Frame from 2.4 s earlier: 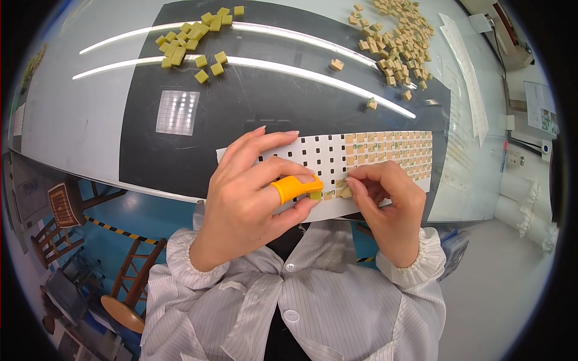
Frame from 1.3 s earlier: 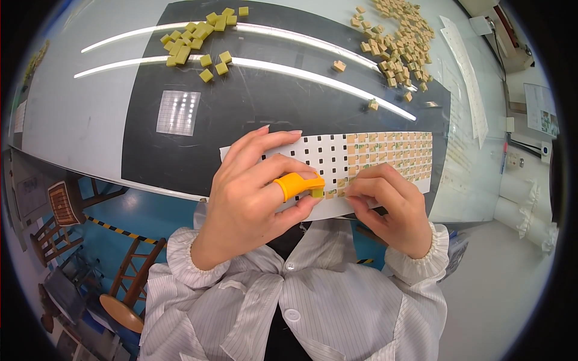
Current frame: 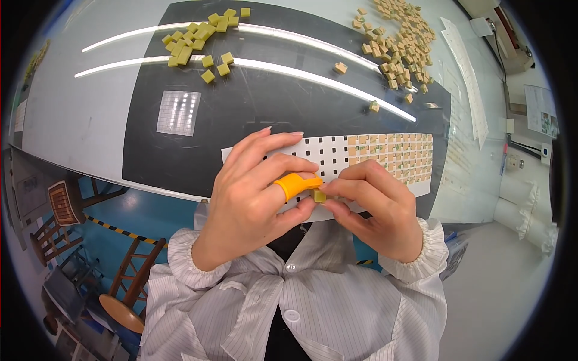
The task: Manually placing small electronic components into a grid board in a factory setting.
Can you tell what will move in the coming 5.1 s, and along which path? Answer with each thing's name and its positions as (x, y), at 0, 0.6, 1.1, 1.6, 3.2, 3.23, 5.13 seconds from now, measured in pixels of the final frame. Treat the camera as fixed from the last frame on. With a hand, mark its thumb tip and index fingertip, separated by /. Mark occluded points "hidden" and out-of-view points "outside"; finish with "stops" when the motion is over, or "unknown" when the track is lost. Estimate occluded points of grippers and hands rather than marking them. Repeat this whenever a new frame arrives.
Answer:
small yellow-green cube: (320, 196) (320, 195) (321, 196) hidden (354, 121) stops
right hand: (333, 205)/(329, 190) (351, 193)/(355, 184) (349, 192)/(359, 189) (327, 195)/(333, 199) (339, 204)/(344, 191) (339, 205)/(343, 192) unknown

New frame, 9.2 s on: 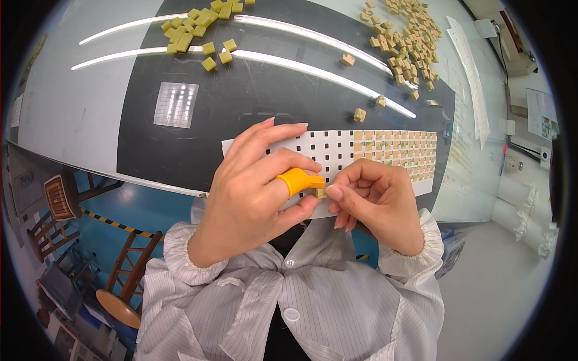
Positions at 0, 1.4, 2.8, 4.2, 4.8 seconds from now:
small yellow-green cube: (320, 192) (373, 61) hidden hidden hidden
small yellow-green cube: (225, 57) (225, 57) (225, 67) (378, 144) (358, 177)
left hand: (305, 194)/(303, 182) (321, 192)/(317, 181) (325, 197)/(320, 180) (327, 182)/(332, 167) (325, 182)/(336, 162)

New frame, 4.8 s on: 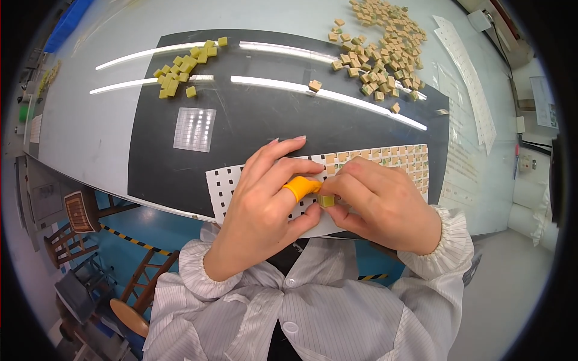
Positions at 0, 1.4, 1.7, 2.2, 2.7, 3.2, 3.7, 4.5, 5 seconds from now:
right hand: (338, 205)/(331, 193) (356, 203)/(352, 194) (355, 218)/(344, 199) (354, 218)/(358, 207) (344, 219)/(350, 211) (349, 214)/(355, 204) (345, 220)/(350, 210) (355, 216)/(363, 211) (356, 219)/(363, 211)

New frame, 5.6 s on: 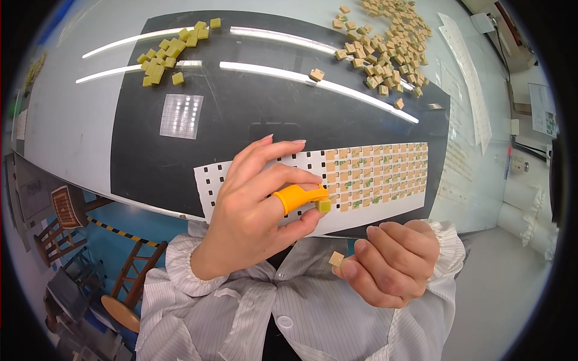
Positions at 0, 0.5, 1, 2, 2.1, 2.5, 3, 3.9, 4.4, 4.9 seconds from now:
small yellow-green cube: (324, 207) (322, 207) (309, 205) (299, 191) (303, 196) hidden hidden hidden hidden hidden
full sheet of tan stickers: hidden hidden outside outside outside outside outside (144, 30) (137, 15) (128, 18)
left hand: (307, 210)/(312, 194) (303, 211)/(308, 195) (294, 209)/(304, 193) (293, 198)/(294, 184) (298, 200)/(298, 185) (329, 197)/(327, 184) (330, 197)/(329, 182) (341, 194)/(338, 177) stops
right hand: (340, 261)/(349, 262) (340, 257)/(345, 261) (370, 214)/(384, 208) (467, 101)/(467, 110) (470, 105)/(469, 113) (479, 100)/(482, 106) outside outside (116, 52)/(120, 47) (114, 53)/(118, 49)

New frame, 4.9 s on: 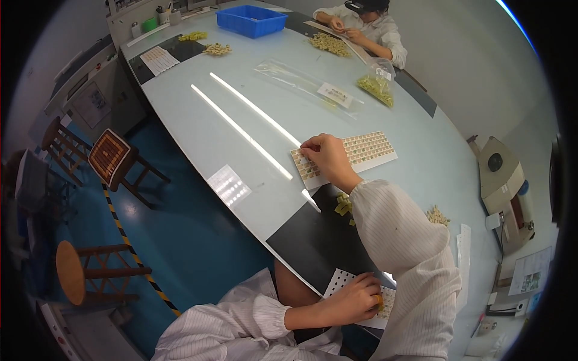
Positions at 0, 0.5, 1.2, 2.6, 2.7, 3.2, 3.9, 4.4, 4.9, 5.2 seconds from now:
small tan sticker: hidden hidden hidden (383, 197) (392, 212) (383, 311) (374, 311) (373, 312) (373, 312) hidden
left hand: (375, 310)/(376, 302) (375, 311)/(375, 303) (375, 311)/(377, 302) (372, 313)/(375, 304) (371, 311)/(374, 303) (360, 313)/(369, 305) stops
right hand: (303, 151)/(304, 148) (302, 151)/(305, 152) (302, 152)/(305, 150) (390, 188)/(386, 195) (398, 206)/(395, 213) (388, 309)/(385, 313) (379, 313)/(377, 314) (378, 313)/(377, 315) (377, 313)/(377, 314) (371, 317)/(376, 316)

